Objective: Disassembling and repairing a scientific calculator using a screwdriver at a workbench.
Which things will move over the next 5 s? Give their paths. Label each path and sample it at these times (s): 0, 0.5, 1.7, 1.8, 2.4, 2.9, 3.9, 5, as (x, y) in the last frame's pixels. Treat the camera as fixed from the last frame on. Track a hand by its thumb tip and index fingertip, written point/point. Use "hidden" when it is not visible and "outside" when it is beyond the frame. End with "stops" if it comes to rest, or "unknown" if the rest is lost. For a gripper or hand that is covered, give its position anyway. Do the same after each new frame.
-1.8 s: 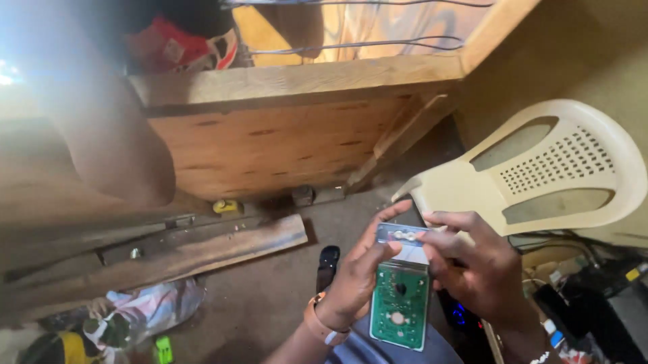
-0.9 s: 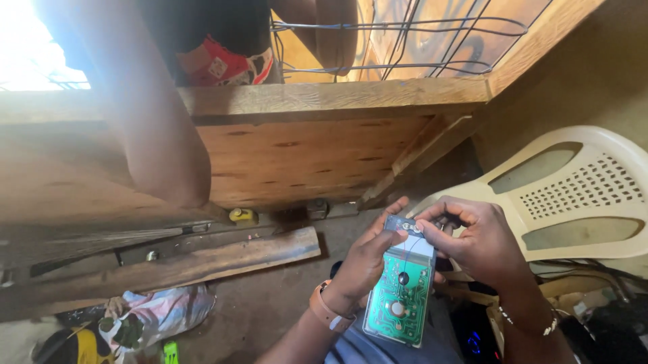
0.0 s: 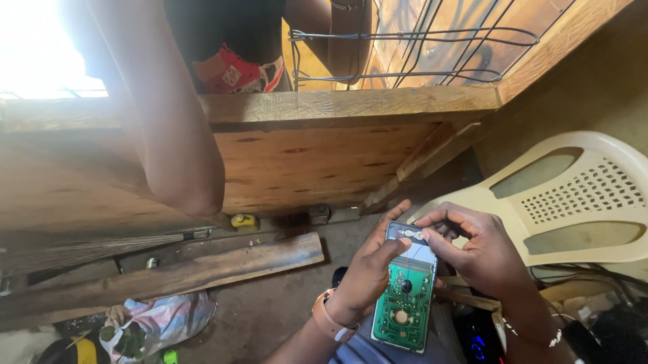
scientific calculator body with green circuit board: (405, 287) (406, 288) (406, 295) (407, 295) (409, 292) (407, 298) (498, 329) outside
left hand: (407, 240)/(408, 204) (408, 241)/(411, 204) (412, 250)/(414, 210) (410, 250)/(415, 211) (412, 253)/(415, 210) (413, 258)/(422, 214) (511, 303)/(522, 288) outside
right hand: (425, 233)/(420, 232) (426, 230)/(419, 227) (421, 231)/(412, 231) (423, 232)/(413, 231) (421, 242)/(411, 232) (430, 250)/(419, 241) unknown

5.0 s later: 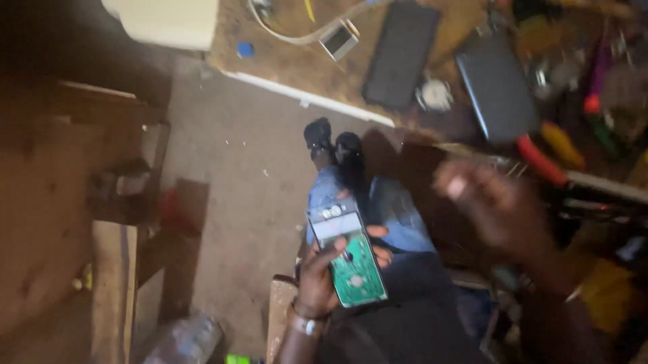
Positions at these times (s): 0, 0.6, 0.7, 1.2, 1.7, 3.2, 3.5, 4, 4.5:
scientific calculator body with green circuit board: (348, 253) (343, 344) (346, 337) (356, 343) (384, 338) outside outside outside outside
dark gray calculator back cover: (497, 89) (497, 89) (483, 85) (546, 191) (427, 351) outside outside outside outside
left hand: (342, 245)/(347, 202) (338, 342)/(348, 297) (342, 333)/(355, 295) (312, 334)/(365, 297) (342, 322)/(368, 277) outside outside outside outside
right hand: (453, 192)/(441, 186) (475, 130)/(533, 82) (465, 120)/(524, 68) (586, 210)/(522, 170) outside/(440, 320) outside outside outside/(433, 359) outside

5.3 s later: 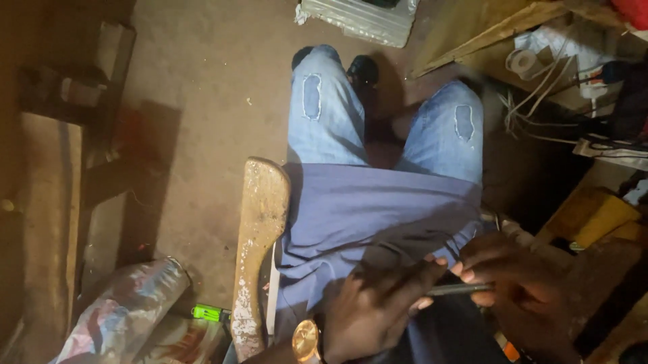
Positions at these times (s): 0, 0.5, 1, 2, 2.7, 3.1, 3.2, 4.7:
scientific calculator body with green circuit board: (452, 288) (433, 250) (447, 283) (430, 245) (424, 284) (429, 298) (432, 303) (431, 307)
dark gray calculator back cover: (452, 291) (435, 258) (449, 296) (423, 240) (427, 290) (431, 305) (434, 307) (430, 311)
left hand: (425, 298)/(443, 264) (397, 266)/(406, 247) (401, 301)/(415, 282) (377, 256)/(385, 237) (402, 298)/(415, 251) (439, 336)/(454, 254) (441, 334)/(462, 265) (422, 326)/(434, 290)
right hand: (474, 297)/(468, 277) (495, 234)/(487, 230) (465, 301)/(472, 282) (458, 214)/(443, 165) (457, 288)/(447, 229) (464, 304)/(455, 282) (467, 300)/(457, 279) (436, 308)/(441, 292)

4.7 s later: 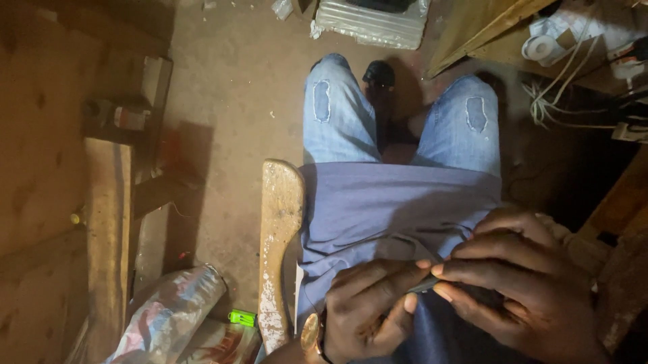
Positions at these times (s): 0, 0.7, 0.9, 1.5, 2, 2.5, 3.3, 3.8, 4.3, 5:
scientific calculator body with green circuit board: (425, 283) (433, 238) (420, 238) (423, 245) (415, 243) (419, 244) (421, 244) (424, 241) (426, 242) (424, 223)
dark gray calculator back cover: (425, 287) (425, 237) (412, 236) (403, 241) (375, 239) (371, 241) (370, 242) (365, 238) (363, 239) (354, 226)
left hand: (413, 297)/(427, 267) (411, 279)/(409, 243) (421, 277)/(410, 238) (424, 290)/(391, 212) (393, 274)/(362, 207) (377, 279)/(367, 216) (359, 263)/(354, 222) (352, 244)/(358, 213) (350, 246)/(350, 217) (351, 242)/(351, 197)
right hand: (433, 286)/(437, 271) (463, 217)/(443, 194) (437, 226)/(412, 190) (437, 225)/(398, 184) (436, 223)/(401, 191) (441, 225)/(406, 192) (441, 228)/(411, 199) (447, 227)/(421, 195) (447, 227)/(421, 195) (450, 203)/(430, 169)

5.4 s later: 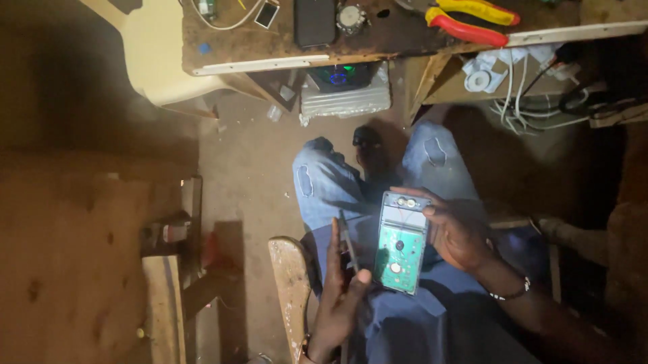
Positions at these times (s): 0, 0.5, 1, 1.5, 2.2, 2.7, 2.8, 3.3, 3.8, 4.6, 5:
scientific calculator body with green circuit board: (402, 243) (396, 242) (386, 238) (382, 252) (375, 276) (368, 276) (375, 280) (384, 284) (406, 283) (407, 280) (399, 291)
dark gray calculator back cover: (349, 246) (363, 249) (381, 239) (379, 256) (372, 281) (365, 276) (373, 281) (384, 289) (407, 295) (406, 288) (401, 302)
left hand: (365, 269)/(334, 221) (386, 270)/(343, 225) (407, 256)/(353, 218) (404, 265)/(351, 230) (363, 299)/(353, 251) (321, 269)/(330, 265) (322, 273)/(328, 267) (376, 292)/(378, 284) (376, 301)/(380, 292) (375, 296)/(380, 288) (385, 305)/(387, 293)
right hand: (425, 212)/(395, 193) (419, 210)/(387, 190) (426, 216)/(373, 201) (391, 247)/(375, 226) (385, 287)/(365, 262) (384, 285)/(393, 281) (393, 281)/(389, 271) (407, 297)/(392, 277) (439, 304)/(440, 288) (430, 300)/(431, 274) (414, 317)/(417, 298)

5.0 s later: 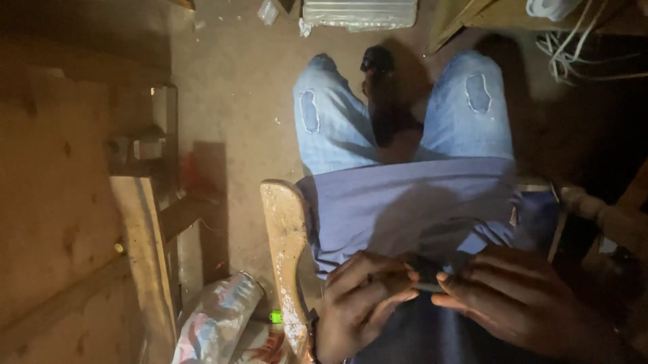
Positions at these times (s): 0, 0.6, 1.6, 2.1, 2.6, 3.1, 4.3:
scientific calculator body with green circuit board: (425, 275) (410, 257) (433, 276) (436, 277) (439, 275) (441, 288) (416, 293)
dark gray calculator back cover: (426, 288) (408, 265) (431, 292) (443, 295) hidden hidden hidden
left hand: (412, 296)/(416, 281) (397, 275)/(391, 257) (399, 292)/(399, 281) (432, 293)/(431, 290) (433, 292)/(432, 286) (424, 302)/(428, 298) (420, 323)/(408, 315)
right hand: (433, 301)/(444, 284) (423, 275)/(433, 264) (463, 305)/(463, 295) (449, 305)/(450, 284) (447, 304)/(445, 293) (468, 322)/(467, 295) (451, 334)/(448, 308)

